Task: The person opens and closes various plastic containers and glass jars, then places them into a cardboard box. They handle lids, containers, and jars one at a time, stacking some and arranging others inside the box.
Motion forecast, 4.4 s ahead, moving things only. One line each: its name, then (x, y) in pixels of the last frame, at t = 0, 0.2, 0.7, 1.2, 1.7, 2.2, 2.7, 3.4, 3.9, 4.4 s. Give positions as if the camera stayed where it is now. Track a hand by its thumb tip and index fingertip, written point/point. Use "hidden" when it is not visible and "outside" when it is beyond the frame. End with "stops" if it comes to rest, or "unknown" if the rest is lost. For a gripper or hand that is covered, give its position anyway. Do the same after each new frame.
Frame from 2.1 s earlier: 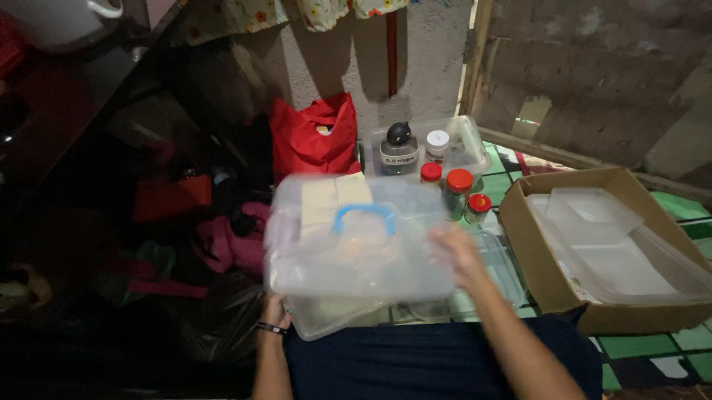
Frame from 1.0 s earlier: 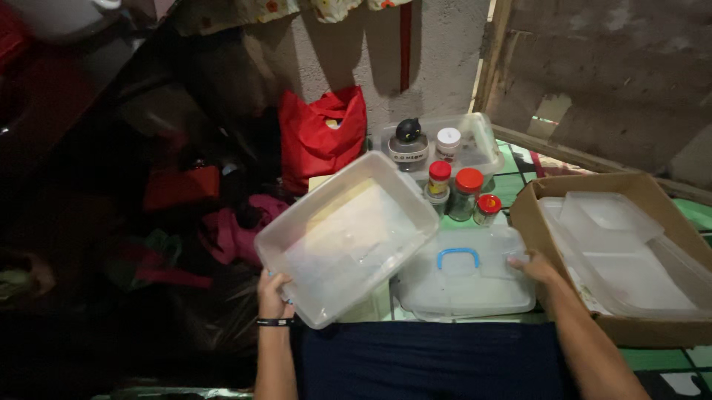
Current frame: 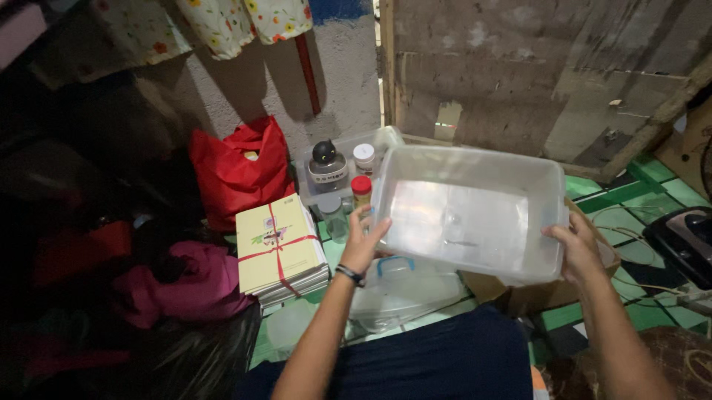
large clear plastic tub: (467, 213) (469, 219) (447, 234) (450, 233) (441, 232) (471, 220) (551, 209) (534, 219) stops
medium frosted plastic container: hidden hidden hidden (540, 152) (465, 227) (503, 219) stops
small clear plastic container: (289, 331) (289, 331) (289, 331) (289, 331) (289, 331) (289, 331) (289, 331) (294, 321) (343, 300) (369, 296)
small green-rimmed lid: (289, 323) (289, 323) (289, 323) (289, 323) (289, 323) (289, 323) (289, 323) (292, 314) (344, 293) (368, 293)
left hand: (384, 228)/(368, 211) (387, 239)/(376, 224) (374, 252)/(365, 238) (377, 249)/(368, 234) (375, 248)/(366, 234) (391, 226)/(382, 207) (359, 338)/(359, 324) (298, 339)/(284, 297) (358, 314)/(330, 285) (361, 292)/(357, 289)
right hand: (548, 230)/(550, 212) (557, 217)/(549, 210) (517, 200)/(507, 207) (549, 215)/(559, 211) (497, 252)/(509, 231) (538, 246)/(534, 247) (571, 231)/(582, 231) (449, 254)/(472, 235) (362, 310)/(363, 304) (385, 288)/(384, 287)

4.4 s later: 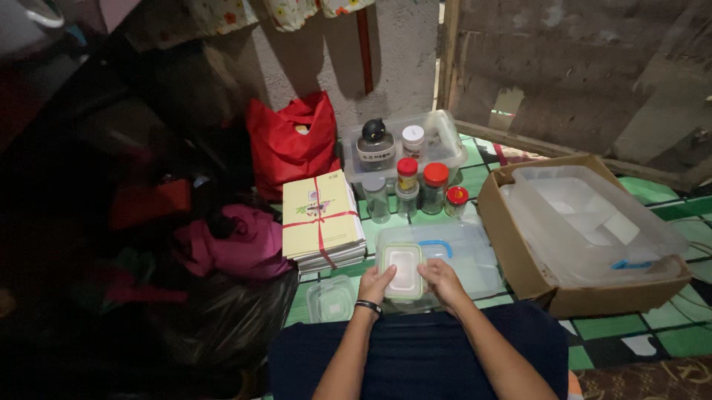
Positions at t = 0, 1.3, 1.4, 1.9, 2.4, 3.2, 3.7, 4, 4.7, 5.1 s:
small clear plastic container: (403, 274) (427, 276) (427, 277) (375, 262) (392, 264) hidden hidden hidden hidden hidden
small green-rimmed lid: (403, 271) (428, 272) (429, 273) (443, 249) (443, 256) stops
clear square container with white sticker: (332, 301) (332, 301) (332, 301) (332, 301) (332, 301) (332, 301) (332, 298) (344, 299) (404, 282) (407, 269)
clear square lid: (332, 297) (332, 297) (332, 297) (332, 297) (332, 297) (332, 297) (331, 294) (343, 295) (404, 278) (408, 265)
left hand: (396, 269)/(392, 265) (410, 269)/(403, 251) (412, 267)/(411, 251) (360, 264)/(355, 256) (371, 266)/(373, 256) (322, 280)/(314, 267) (325, 297)/(310, 300) (332, 297)/(326, 300) (355, 262)/(400, 251) (368, 258)/(403, 243)
right hand: (421, 268)/(420, 267) (440, 244)/(457, 258) (441, 244)/(456, 255) (459, 245)/(476, 242) (444, 257)/(469, 246) (614, 218)/(632, 223) (503, 215)/(514, 202) (407, 290)/(409, 281) (423, 238)/(424, 240) (433, 227)/(437, 229)

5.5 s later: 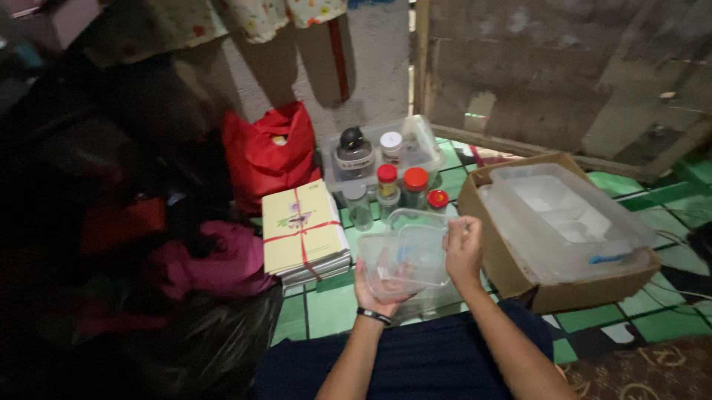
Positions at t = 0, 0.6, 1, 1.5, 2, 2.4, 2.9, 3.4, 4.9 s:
clear square container with white sticker: (390, 267) (396, 268) (390, 267) (398, 280) (386, 269) stops
clear square lid: (423, 247) (601, 213) (572, 212) stops
clear plastic jar: (359, 210) (359, 210) (359, 210) (359, 210) (359, 210) (361, 204) (392, 260) (388, 281) (392, 277)
grey round jar lid: (354, 191) (354, 191) (354, 191) (354, 191) (356, 190) (357, 189) (370, 254) (360, 278) (365, 274)
left hand: (357, 262)/(387, 250) (357, 262)/(400, 258) (352, 261)/(392, 257) (381, 279)/(365, 269) (367, 208)/(358, 178) (373, 203)/(363, 185) (380, 272)/(380, 234) (375, 263)/(348, 265) (374, 299)/(380, 256)
right hand: (452, 222)/(455, 224) (607, 221)/(636, 207) (455, 248)/(462, 237) (413, 278)/(419, 268) (441, 249)/(449, 236) (440, 249)/(443, 235) (392, 286)/(398, 241) (399, 308)/(399, 267) (399, 297)/(401, 258)

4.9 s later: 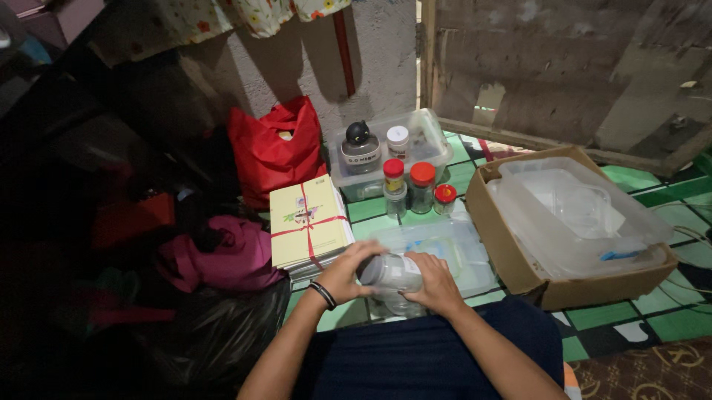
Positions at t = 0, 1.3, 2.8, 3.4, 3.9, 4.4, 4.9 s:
clear plastic jar: (397, 273) (404, 257) (390, 250) stops
grey round jar lid: (369, 270) (341, 252) (433, 273) (590, 224) hidden hidden hidden
small jar with yellow label: (394, 182) (394, 182) (394, 182) (394, 182) (389, 175) (395, 222) (414, 310)
small red jar lid: (393, 168) (393, 168) (393, 168) (393, 168) (388, 162) (415, 206) (426, 285)
left hand: (378, 295)/(384, 251) (352, 253)/(347, 244) (431, 311)/(414, 268) (391, 286)/(384, 261) (369, 285)/(363, 265) (397, 268)/(365, 236) (418, 318)/(436, 307)
right hand: (404, 294)/(406, 254) (395, 274)/(417, 238) (433, 276)/(437, 267) (539, 198)/(558, 174) (380, 174)/(388, 147) (400, 208)/(417, 193) (424, 297)/(414, 274)

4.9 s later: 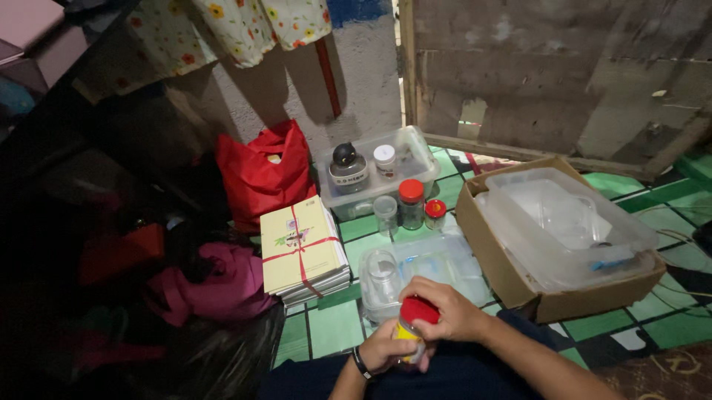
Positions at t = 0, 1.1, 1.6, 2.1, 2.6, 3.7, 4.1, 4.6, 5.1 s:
small jar with yellow label: (409, 337) (438, 291) (592, 227) (584, 232) stops
small red jar lid: (419, 311) (482, 286) (460, 282) (445, 279) (434, 277) stops
tall glass jar: (412, 211) (412, 211) (412, 211) (412, 211) (406, 208) (437, 248) (420, 322) (414, 329) (418, 324)
orange-red jar lid: (412, 190) (412, 190) (412, 190) (412, 190) (406, 188) (455, 230) (436, 297) (431, 307) (471, 261)
left hand: (413, 347)/(431, 332) (423, 286)/(435, 282) (400, 311)/(401, 301) (383, 319)/(384, 308) (366, 327)/(366, 316) (403, 327)/(386, 300) (437, 350)/(412, 294) (427, 360)/(408, 302) (425, 364)/(408, 304)
right hand: (418, 324)/(406, 301) (463, 297)/(463, 285) (593, 232)/(610, 221) (433, 293)/(427, 266) (404, 204)/(416, 181) (441, 243)/(455, 213) (423, 313)/(428, 283) (430, 334)/(421, 292) (472, 282)/(465, 247)

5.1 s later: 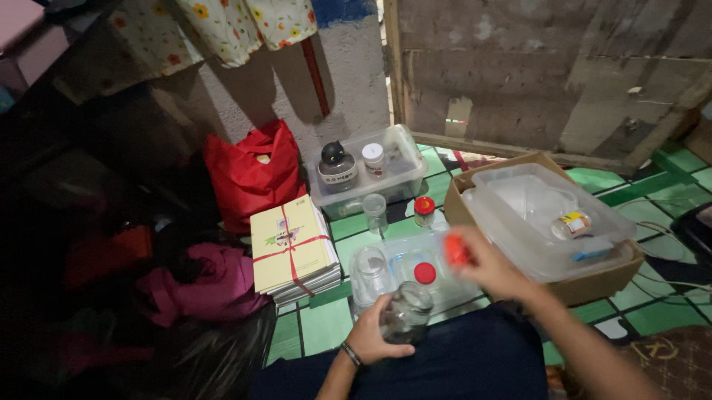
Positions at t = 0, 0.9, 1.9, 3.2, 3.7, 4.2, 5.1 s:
tall glass jar: (406, 312) (321, 296) stops
orange-red jar lid: (456, 250) (548, 230) (548, 230) (548, 230) (548, 230) (548, 230) hidden
small clear cup-like jar: (375, 213) (375, 213) (381, 217) (403, 299) (398, 325) (420, 316) (367, 310)
translucent round lid: (374, 202) (374, 202) (384, 205) (413, 277) (415, 290) (445, 275) hidden
left hand: (412, 350)/(396, 294) (339, 300)/(305, 286) (351, 329)/(343, 317) (407, 331)/(387, 285) (383, 335)/(407, 311) (409, 316)/(431, 300) (359, 308)/(365, 278)
right hand: (456, 270)/(449, 236) (422, 214)/(422, 195) (375, 215)/(385, 191) (420, 298)/(399, 257) (439, 303)/(399, 274) (457, 301)/(427, 264) (534, 224)/(558, 201)

